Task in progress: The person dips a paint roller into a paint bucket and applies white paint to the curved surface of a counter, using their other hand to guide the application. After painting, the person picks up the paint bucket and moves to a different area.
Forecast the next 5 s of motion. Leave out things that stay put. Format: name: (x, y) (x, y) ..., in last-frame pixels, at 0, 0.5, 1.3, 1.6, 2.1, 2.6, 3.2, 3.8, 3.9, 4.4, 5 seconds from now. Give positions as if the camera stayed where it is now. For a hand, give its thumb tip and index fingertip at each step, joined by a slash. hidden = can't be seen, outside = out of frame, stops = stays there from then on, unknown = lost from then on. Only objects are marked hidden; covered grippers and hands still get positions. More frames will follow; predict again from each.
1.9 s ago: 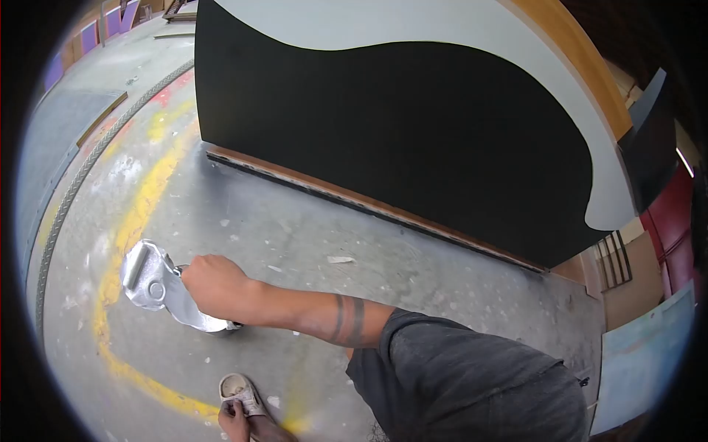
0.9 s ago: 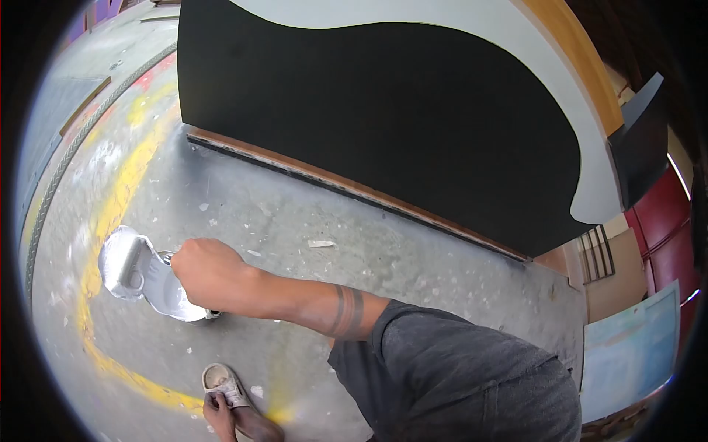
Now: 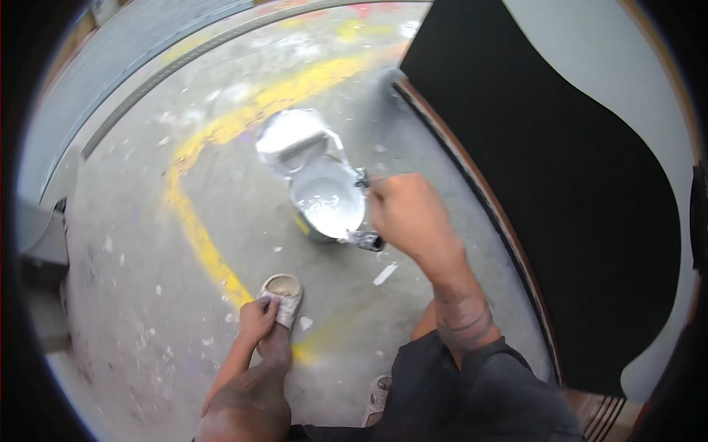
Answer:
small white paint roller with black handle: (343, 158) (332, 151) (330, 151) (341, 170) (340, 162) (342, 149) (350, 155) (406, 237) (399, 235) (403, 244) (406, 221)
left hand: (277, 301)/(270, 307) (277, 301)/(271, 308) (278, 300)/(272, 310) (278, 301)/(271, 310) (279, 300)/(272, 309) (276, 302)/(267, 311) (266, 315)/(264, 323) (172, 329)/(186, 327) (166, 338)/(183, 338) outside (464, 407)/(450, 401)
right hand: (375, 195)/(376, 192) (363, 185)/(367, 186) (358, 182)/(364, 183) (377, 201)/(382, 204) (373, 193)/(378, 196) (372, 188)/(370, 188) (380, 202)/(375, 200) (430, 262)/(428, 270) (425, 262)/(423, 271) (426, 270)/(419, 276) (464, 270)/(445, 246)

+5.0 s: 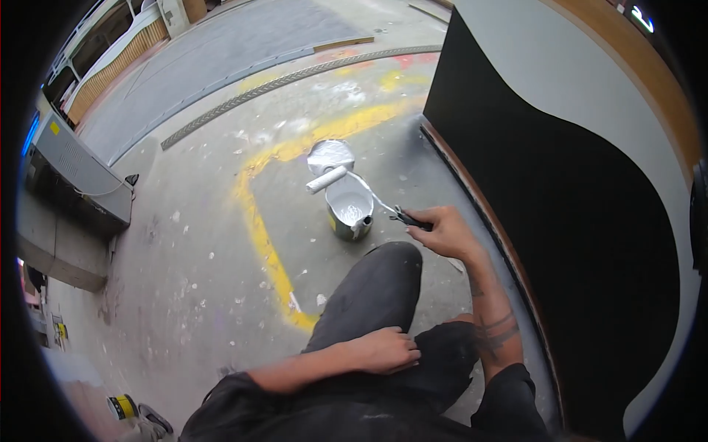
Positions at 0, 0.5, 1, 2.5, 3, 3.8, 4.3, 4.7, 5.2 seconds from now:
small white paint roller with black handle: (374, 197) (413, 184) (659, 164) (680, 174) (690, 204) hidden hidden hidden hidden
left hand: (415, 367)/(405, 359) (426, 345)/(423, 341) (462, 317)/(456, 314) unknown
right hand: (410, 233)/(401, 218) (471, 211)/(464, 184) (668, 235)/(674, 211) (692, 222)/(692, 210) unknown

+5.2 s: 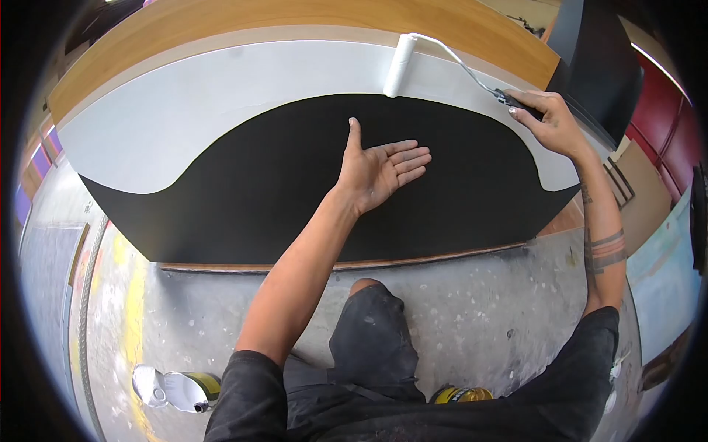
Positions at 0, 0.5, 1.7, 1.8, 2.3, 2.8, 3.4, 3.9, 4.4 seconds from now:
small white paint roller with black handle: (465, 67) (508, 92) (536, 103) (528, 96) (469, 66) (401, 47) (289, 41) (213, 56) (252, 40)
right hand: (514, 111)/(507, 96) (546, 132)/(540, 116) (566, 142)/(561, 127) (560, 136)/(555, 122) (518, 106)/(509, 91) (460, 78)/(450, 66) (352, 58)/(346, 46) (262, 59)/(262, 49) (307, 48)/(305, 38)

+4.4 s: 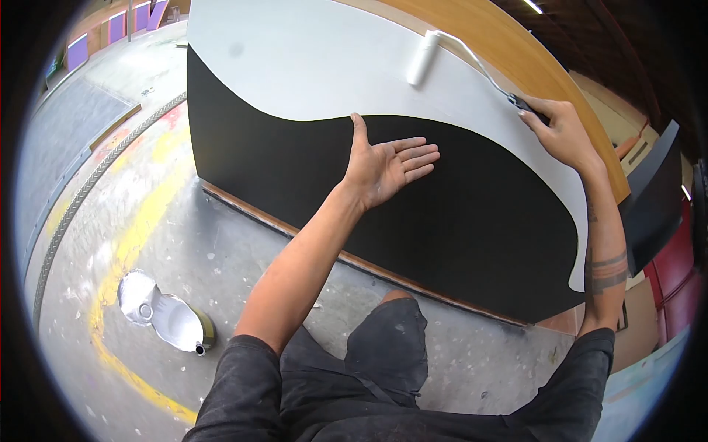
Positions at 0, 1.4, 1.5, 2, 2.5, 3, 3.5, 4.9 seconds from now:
small white paint roller with black handle: (483, 70) (435, 41) (443, 45) (537, 110) (577, 159) (598, 200) (609, 222) (514, 111)
left hand: (352, 115)/(421, 143) (348, 126)/(418, 152) (347, 127)/(416, 153) (393, 136)/(451, 170) (435, 153)/(479, 191) (456, 165)/(491, 203) (456, 169)/(490, 206) (393, 142)/(450, 175)
right hand: (524, 114)/(519, 100) (483, 84)/(479, 73) (489, 88)/(485, 76) (569, 154)/(565, 139) (598, 204)/(596, 188) (610, 241)/(611, 226) (615, 261)/(619, 248) (551, 155)/(545, 139)

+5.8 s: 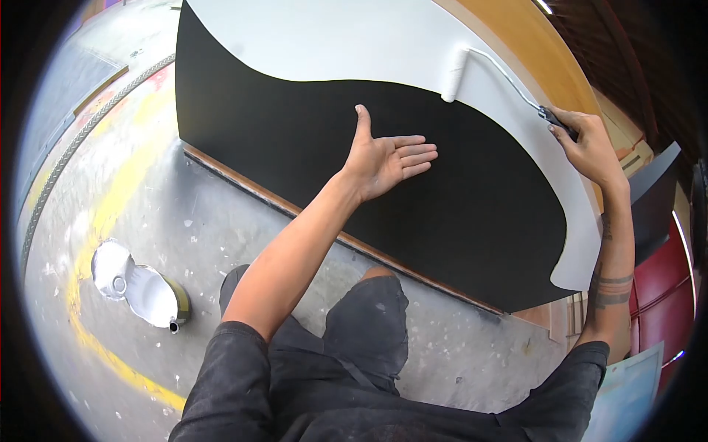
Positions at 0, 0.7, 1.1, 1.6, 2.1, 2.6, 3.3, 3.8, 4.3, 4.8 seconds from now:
small white paint roller with black handle: (512, 83) (430, 54) (498, 84) (554, 125) (555, 122) (496, 61) (460, 19) (472, 26) (477, 30) (553, 113)
right hand: (557, 130)/(550, 115) (484, 82)/(475, 69) (544, 124)/(536, 110) (585, 170)/(581, 152) (580, 175)/(579, 158) (530, 114)/(527, 97) (501, 68)/(499, 55) (512, 78)/(509, 65) (515, 80)/(512, 69) (574, 167)/(574, 151)

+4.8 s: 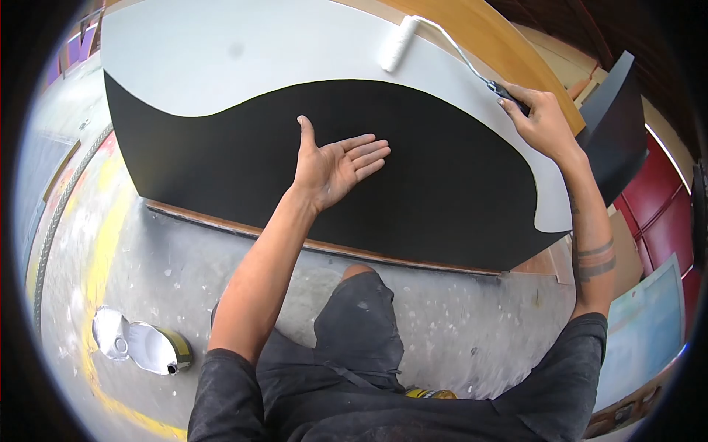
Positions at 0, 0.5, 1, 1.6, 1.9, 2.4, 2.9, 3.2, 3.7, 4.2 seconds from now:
small white paint roller with black handle: (464, 56) (518, 101) (548, 140) (569, 165) (557, 141) (529, 114) (562, 159) (556, 152) (512, 107) (436, 55)
left hand: (299, 118)/(370, 139) (342, 121)/(403, 150) (368, 128)/(418, 158) (371, 129)/(419, 160) (368, 129)/(416, 159) (368, 130)/(418, 160) (363, 135)/(413, 164) (361, 134)/(412, 162) (337, 131)/(395, 157) (293, 130)/(362, 149)
right hand: (505, 103)/(501, 87) (547, 151)/(545, 135) (566, 182)/(566, 167) (581, 202)/(582, 190) (573, 183)/(575, 168) (552, 156)/(549, 141) (576, 197)/(578, 184) (572, 193)/(573, 179) (539, 149)/(536, 133) (486, 94)/(477, 78)

